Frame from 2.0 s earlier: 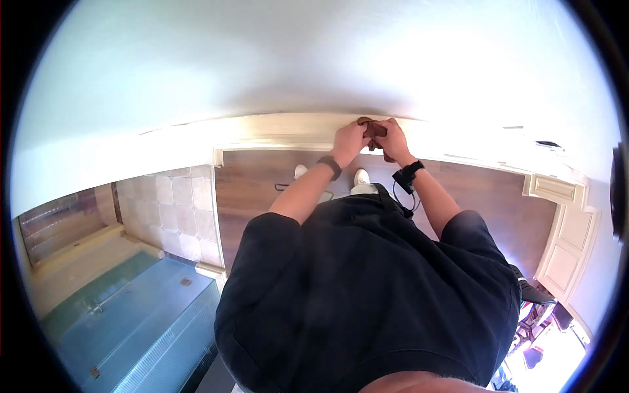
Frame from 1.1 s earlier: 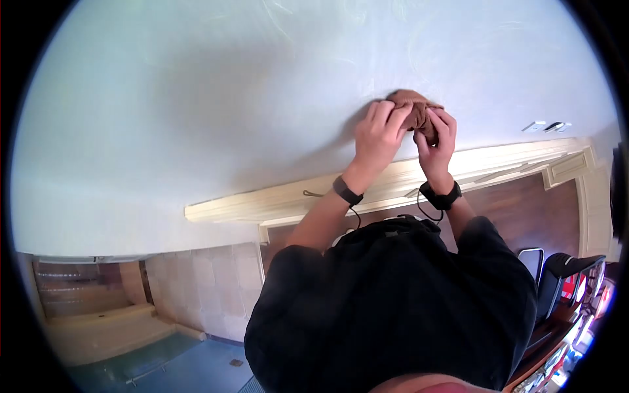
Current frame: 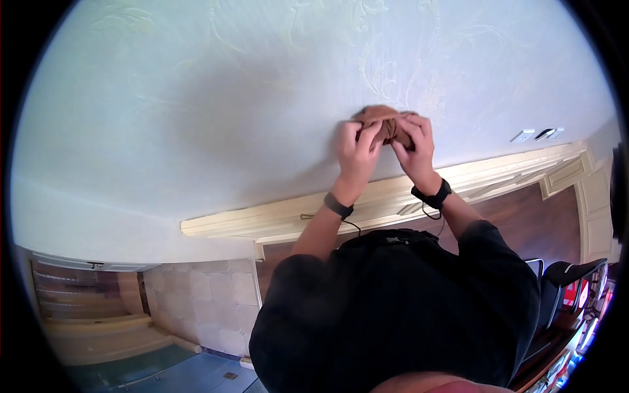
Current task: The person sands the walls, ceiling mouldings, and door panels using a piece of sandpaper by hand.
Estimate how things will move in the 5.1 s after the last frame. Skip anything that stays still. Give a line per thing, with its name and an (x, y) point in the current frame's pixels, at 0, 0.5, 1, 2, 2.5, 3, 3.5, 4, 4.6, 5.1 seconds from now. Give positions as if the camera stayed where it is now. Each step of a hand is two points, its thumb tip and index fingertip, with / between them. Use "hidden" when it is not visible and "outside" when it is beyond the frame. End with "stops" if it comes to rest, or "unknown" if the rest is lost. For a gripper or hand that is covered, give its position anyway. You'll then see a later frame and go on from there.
crumpled brown sanding cloth: (385, 124) (341, 106) (329, 80) (314, 202) (367, 192) (335, 200) (358, 195) (269, 210) (266, 212) (281, 209)
left hand: (375, 136)/(378, 122) (332, 122)/(326, 104) (313, 91)/(306, 69) (310, 206)/(308, 199) (360, 195)/(360, 191) (328, 199)/(328, 197) (349, 194)/(349, 194) (267, 217)/(265, 210) (263, 216)/(261, 210) (277, 214)/(274, 208)
right hand: (395, 138)/(398, 120) (358, 122)/(354, 97) (346, 91)/(339, 58) (315, 206)/(313, 196) (371, 197)/(370, 186) (340, 205)/(337, 193) (360, 198)/(358, 189) (271, 214)/(270, 204) (266, 216)/(267, 206) (285, 213)/(283, 204)

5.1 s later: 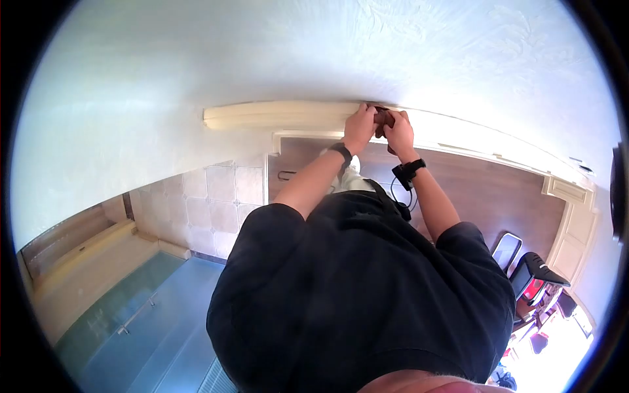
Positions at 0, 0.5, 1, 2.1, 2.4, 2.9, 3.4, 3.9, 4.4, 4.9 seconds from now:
crumpled brown sanding cloth: (383, 119) (342, 114) (258, 112) (263, 65) (272, 84) (128, 83) (219, 69) (195, 88) (73, 214) (110, 197)
left hand: (375, 123)/(374, 115) (336, 119)/(333, 109) (256, 119)/(252, 109) (255, 71)/(239, 58) (269, 90)/(259, 78) (134, 83)/(115, 75) (213, 75)/(193, 63) (195, 103)/(176, 92) (86, 221)/(70, 229) (110, 202)/(100, 203)
right hand: (388, 126)/(386, 112) (347, 120)/(345, 106) (262, 117)/(260, 105) (284, 79)/(279, 60) (288, 93)/(277, 79) (148, 90)/(117, 87) (241, 80)/(219, 65) (220, 98)/(196, 88) (90, 203)/(68, 209) (124, 197)/(108, 192)

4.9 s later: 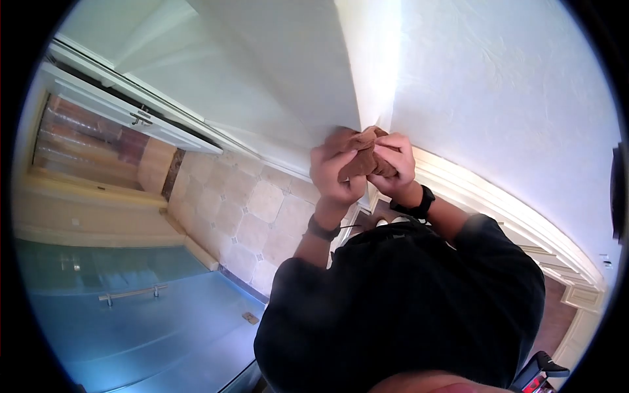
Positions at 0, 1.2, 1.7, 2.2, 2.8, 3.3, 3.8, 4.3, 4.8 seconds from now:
crumpled brown sanding cloth: (362, 153) (367, 123) (391, 109) (392, 82) (386, 128) (362, 148) (357, 141) (366, 171) (355, 147)
left hand: (360, 160)/(353, 149) (396, 137)/(398, 109) (408, 123)/(402, 99) (405, 98)/(414, 62) (390, 151)/(390, 127) (363, 174)/(366, 155) (349, 164)/(331, 158) (365, 177)/(358, 170) (364, 165)/(348, 151)
right hand: (361, 168)/(371, 146) (374, 128)/(388, 97) (389, 121)/(393, 107) (386, 97)/(387, 66) (388, 132)/(388, 112) (373, 155)/(371, 128) (376, 144)/(372, 110) (374, 178)/(371, 154) (365, 161)/(373, 131)

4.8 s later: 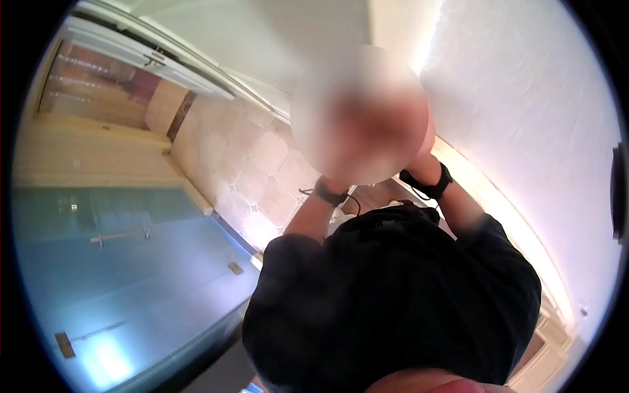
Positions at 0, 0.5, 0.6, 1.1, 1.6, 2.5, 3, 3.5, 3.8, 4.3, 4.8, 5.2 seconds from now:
crumpled brown sanding cloth: (369, 120) (349, 128) (326, 116) (297, 104) (284, 44) (221, 19) (223, 44) (179, 18) (201, 34) (207, 46) (205, 33) (217, 45)
left hand: (374, 142)/(360, 123) (332, 141)/(330, 128) (315, 128)/(309, 113) (290, 110)/(288, 93) (273, 48)/(265, 30) (218, 30)/(209, 17) (221, 50)/(218, 39) (180, 25)/(175, 15) (204, 39)/(198, 29) (208, 50)/(203, 40) (201, 36)/(195, 26) (216, 49)/(211, 39)
right hand: (376, 136)/(391, 108) (356, 147)/(364, 135) (337, 139)/(339, 119) (300, 128)/(301, 103) (288, 72)/(295, 49) (229, 38)/(220, 19) (226, 55)/(222, 43) (185, 30)/(177, 16) (205, 41)/(199, 32) (210, 52)/(206, 43) (216, 43)/(208, 30) (222, 54)/(216, 43)

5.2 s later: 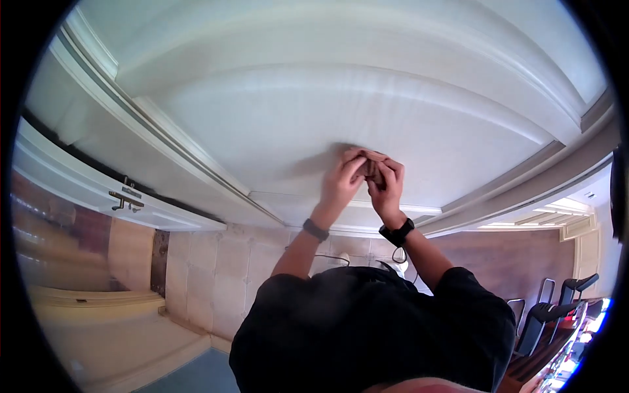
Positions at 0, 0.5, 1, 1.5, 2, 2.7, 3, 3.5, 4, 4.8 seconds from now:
crumpled brown sanding cloth: (371, 165) (349, 110) (384, 165) (427, 126) (533, 151) (512, 177) (545, 160) (505, 186) (569, 162) (548, 123)
left hand: (360, 171)/(364, 157) (336, 116)/(342, 93) (371, 161)/(376, 147) (413, 132)/(425, 115) (522, 151)/(534, 145) (503, 175)/(514, 168) (536, 159)/(547, 151) (499, 187)/(507, 177) (562, 160)/(577, 156) (530, 128)/(545, 107)
right hand: (371, 178)/(377, 162) (357, 132)/(362, 103) (376, 168)/(387, 153) (427, 144)/(444, 124) (525, 159)/(544, 148) (507, 185)/(519, 171) (539, 172)/(555, 161) (500, 195)/(512, 186) (557, 169)/(573, 161) (546, 144)/(563, 128)

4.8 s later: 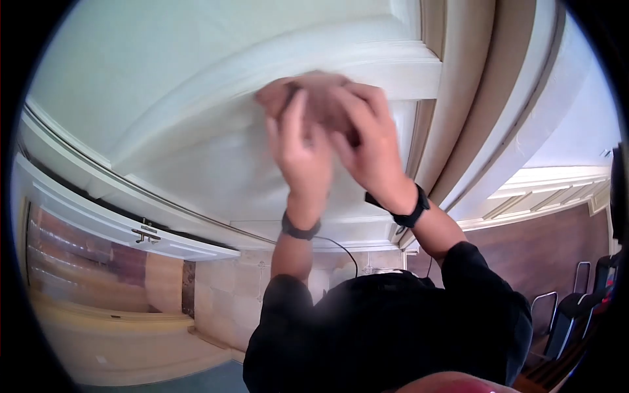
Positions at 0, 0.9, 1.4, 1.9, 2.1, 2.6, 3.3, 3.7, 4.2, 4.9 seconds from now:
crumpled brown sanding cloth: (316, 101) (223, 123) (142, 156) (161, 184) (174, 178) (215, 201) (245, 227) (262, 226) (260, 228) (343, 225)
left hand: (305, 122)/(299, 89) (219, 138)/(203, 120) (147, 164)/(134, 154) (167, 187)/(158, 178) (174, 184)/(165, 176) (216, 204)/(212, 199) (245, 230)/(247, 227) (262, 231)/(261, 229) (259, 233)/(258, 231) (345, 233)/(343, 232)
right hand: (333, 127)/(332, 92) (240, 137)/(234, 113) (154, 165)/(140, 153) (169, 189)/(158, 182) (187, 185)/(172, 176) (220, 203)/(213, 200) (246, 232)/(244, 223) (265, 233)/(263, 224) (262, 234)/(261, 226) (347, 232)/(346, 222)

